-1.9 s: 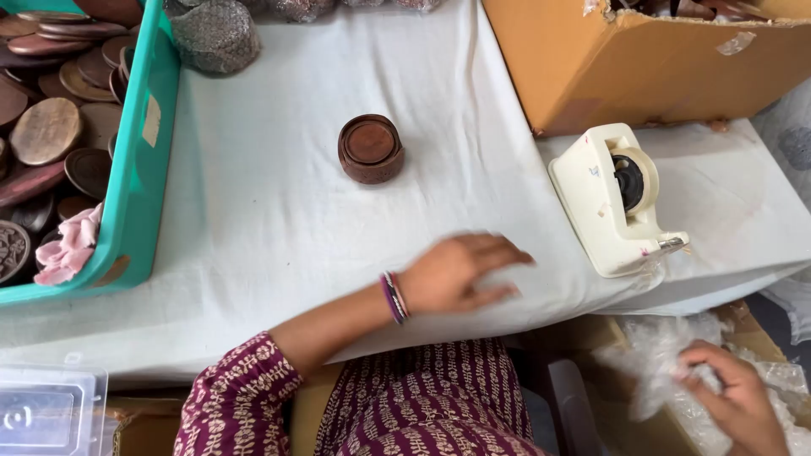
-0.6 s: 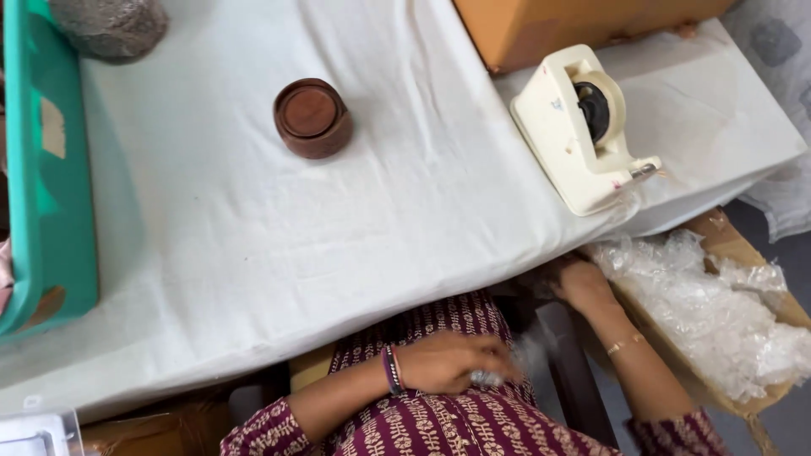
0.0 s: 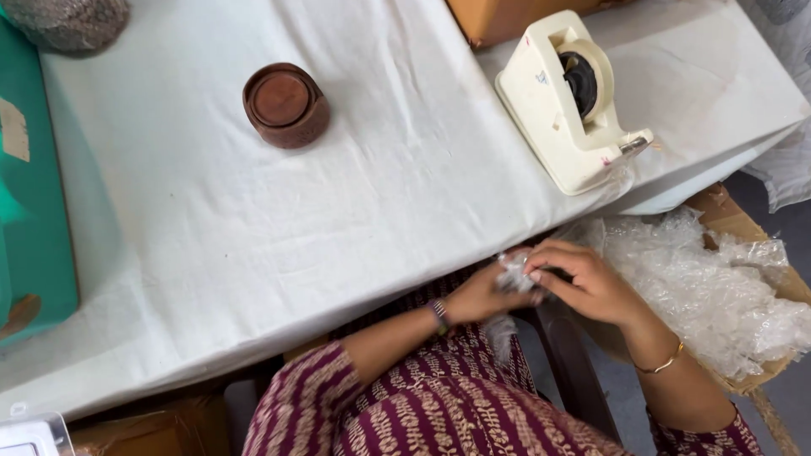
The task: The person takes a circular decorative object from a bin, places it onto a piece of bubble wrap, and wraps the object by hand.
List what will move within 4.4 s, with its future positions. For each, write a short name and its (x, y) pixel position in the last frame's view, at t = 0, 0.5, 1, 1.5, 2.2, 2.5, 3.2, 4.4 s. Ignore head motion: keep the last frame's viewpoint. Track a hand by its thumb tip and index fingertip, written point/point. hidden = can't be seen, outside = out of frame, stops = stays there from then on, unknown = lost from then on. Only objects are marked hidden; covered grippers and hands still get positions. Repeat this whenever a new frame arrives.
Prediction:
clear bubble wrap sheet: hidden hidden hidden hidden hidden hidden (551, 301) (433, 312)
small bubble wrap scrap: (513, 275) (593, 225) hidden hidden hidden hidden hidden hidden
left hand: (532, 298)/(530, 260) (562, 230)/(567, 225) (487, 328)/(507, 322) (374, 275)/(436, 247) (409, 270)/(438, 228) (414, 273)/(436, 232) (546, 372)/(544, 267) (424, 310)/(416, 282)
right hand: (533, 280)/(526, 272) (606, 216)/(604, 213) (567, 210)/(570, 179) (518, 276)/(515, 268) (491, 236)/(484, 231) (508, 259)/(500, 255) (564, 345)/(547, 322) (537, 291)/(530, 282)

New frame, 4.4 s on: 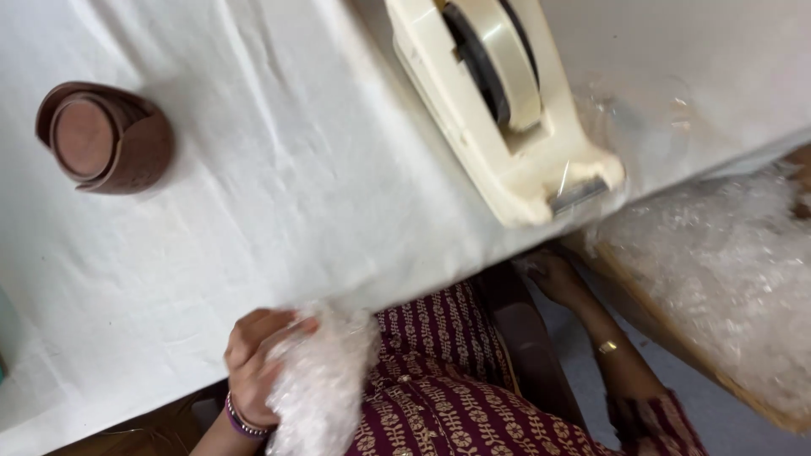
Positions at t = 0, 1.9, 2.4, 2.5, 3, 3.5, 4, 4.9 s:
clear bubble wrap sheet: (319, 377) outside outside outside (36, 350) (4, 320) (56, 292) (96, 404)
left hand: (310, 373)/(298, 343) outside (18, 394)/outside (48, 384)/outside outside outside outside (2, 383)/(43, 301)

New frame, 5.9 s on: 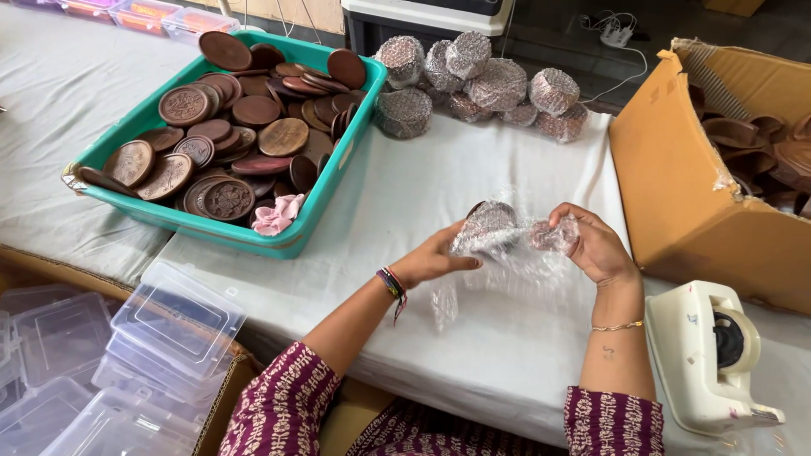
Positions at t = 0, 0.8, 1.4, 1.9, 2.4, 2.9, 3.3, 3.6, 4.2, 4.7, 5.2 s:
round wooden coaster set in holder: (490, 228) (490, 228) (490, 228) (490, 228) (490, 228) (490, 228) (490, 228) (490, 228) (506, 236) (506, 237) (523, 220)
clear bubble wrap sheet: (504, 256) (497, 223) (505, 220) (511, 227) (514, 230) (503, 236) (527, 242) (517, 245) (504, 250) (504, 248) (518, 230)
left hand: (479, 258)/(486, 227) (479, 211)/(464, 163) (471, 205)/(478, 185) (498, 250)/(500, 198) (481, 255)/(501, 219) (502, 235)/(490, 218) (497, 263)/(499, 207) (506, 260)/(523, 205) (486, 261)/(488, 204) (489, 273)/(490, 206) (517, 221)/(494, 215)
right hand: (568, 224)/(557, 225) (534, 222)/(546, 206) (522, 266)/(540, 203) (529, 246)/(537, 231) (536, 277)/(542, 232) (547, 238)/(549, 217) (580, 218)/(597, 205) (559, 218)/(552, 204) (497, 275)/(523, 201) (503, 282)/(526, 215) (539, 224)/(541, 205)

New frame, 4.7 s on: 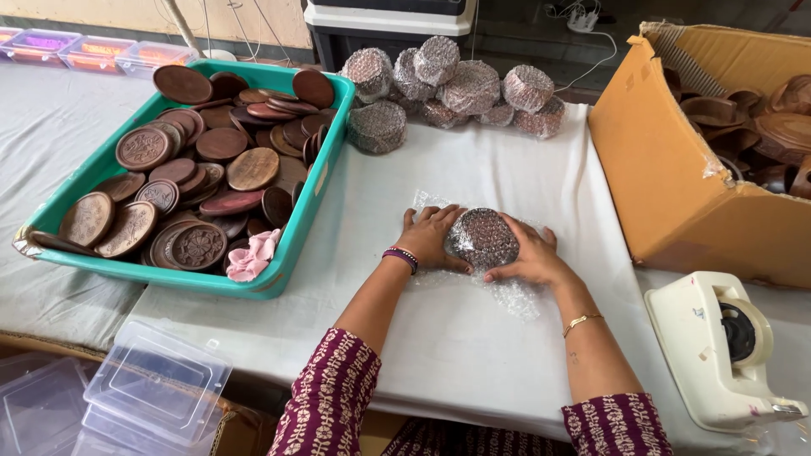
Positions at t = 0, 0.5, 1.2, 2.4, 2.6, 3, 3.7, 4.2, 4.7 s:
round wooden coaster set in holder: (483, 239) (495, 222) (480, 241) (492, 242) (485, 242) (469, 253) (458, 257) (469, 259) (474, 261)
clear bubble wrap sheet: (483, 251) (493, 232) (484, 242) (503, 252) (494, 250) (473, 266) (464, 265) (476, 270) (475, 269)
left hand: (470, 278)/(464, 210) (490, 224)/(468, 219) (467, 254)/(450, 213) (497, 293)/(511, 258) (489, 290)/(505, 259) (492, 291)/(493, 264) (466, 225)/(460, 218) (471, 227)/(471, 224) (473, 239)/(475, 212)
right hand: (486, 285)/(502, 214) (513, 224)/(514, 204) (489, 264)/(510, 217) (511, 227)/(507, 224) (504, 228)/(497, 224) (493, 240)/(480, 242) (488, 240)/(488, 243) (503, 222)/(501, 222) (502, 223)/(500, 227)

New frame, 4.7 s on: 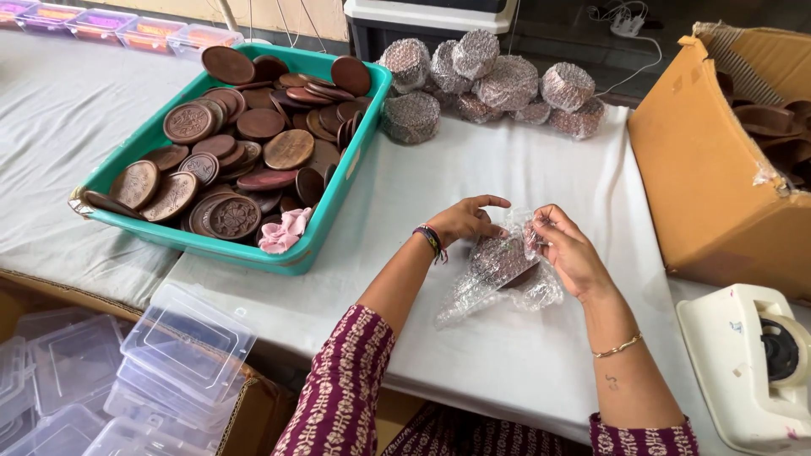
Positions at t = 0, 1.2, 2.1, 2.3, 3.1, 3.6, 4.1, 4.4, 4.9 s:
round wooden coaster set in holder: (504, 258) (510, 247) (513, 243) (514, 243) (515, 245) (499, 245) (506, 246) (504, 203) (477, 167)
clear bubble wrap sheet: (503, 267) (515, 257) (522, 255) (517, 259) (521, 253) (511, 255) (516, 238) (507, 203) (481, 169)
left hand: (503, 237)/(507, 209) (496, 231)/(500, 209) (493, 228)/(515, 219) (494, 225)/(515, 212) (501, 228)/(509, 213) (490, 238)/(472, 224) (500, 266)/(501, 207) (507, 220)/(496, 169) (485, 182)/(448, 136)
right hand: (536, 221)/(534, 225) (538, 257)/(534, 219) (575, 214)/(583, 191) (531, 230)/(524, 185) (533, 240)/(540, 230) (525, 246)/(526, 252) (525, 243)/(520, 225) (575, 206)/(585, 180) (512, 225)/(512, 206)

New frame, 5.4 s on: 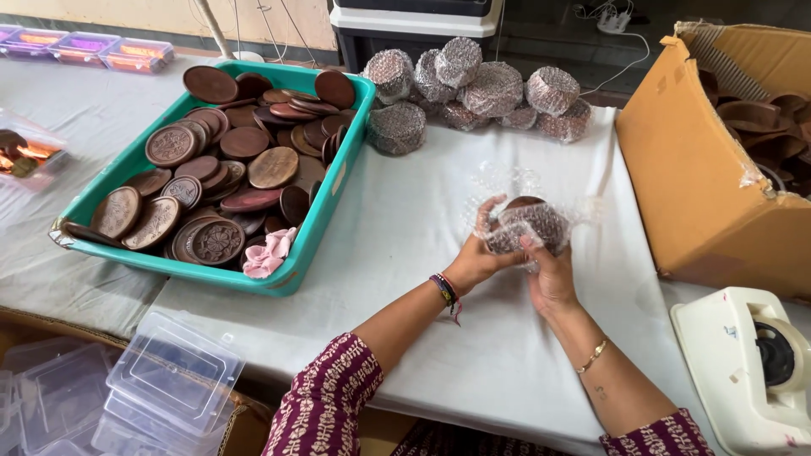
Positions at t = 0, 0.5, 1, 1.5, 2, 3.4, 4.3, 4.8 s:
round wooden coaster set in holder: (527, 228) (513, 272) (514, 267) (518, 268) (523, 261) (523, 253) (529, 265) (524, 267)
clear bubble wrap sheet: (527, 223) (509, 265) (506, 262) (507, 260) (517, 255) (521, 247) (529, 257) (524, 260)
left hand: (524, 256)/(501, 195) (469, 209)/(485, 215) (475, 226)/(483, 222) (471, 240)/(471, 239) (473, 220)/(473, 216) (472, 217)/(476, 199) (500, 284)/(505, 214) (508, 251)/(495, 243)
right hand: (522, 242)/(532, 210) (522, 294)/(514, 247) (515, 281)/(513, 236) (521, 273)/(519, 237) (520, 266)/(519, 231) (510, 275)/(518, 228) (535, 284)/(529, 230) (525, 280)/(524, 231)

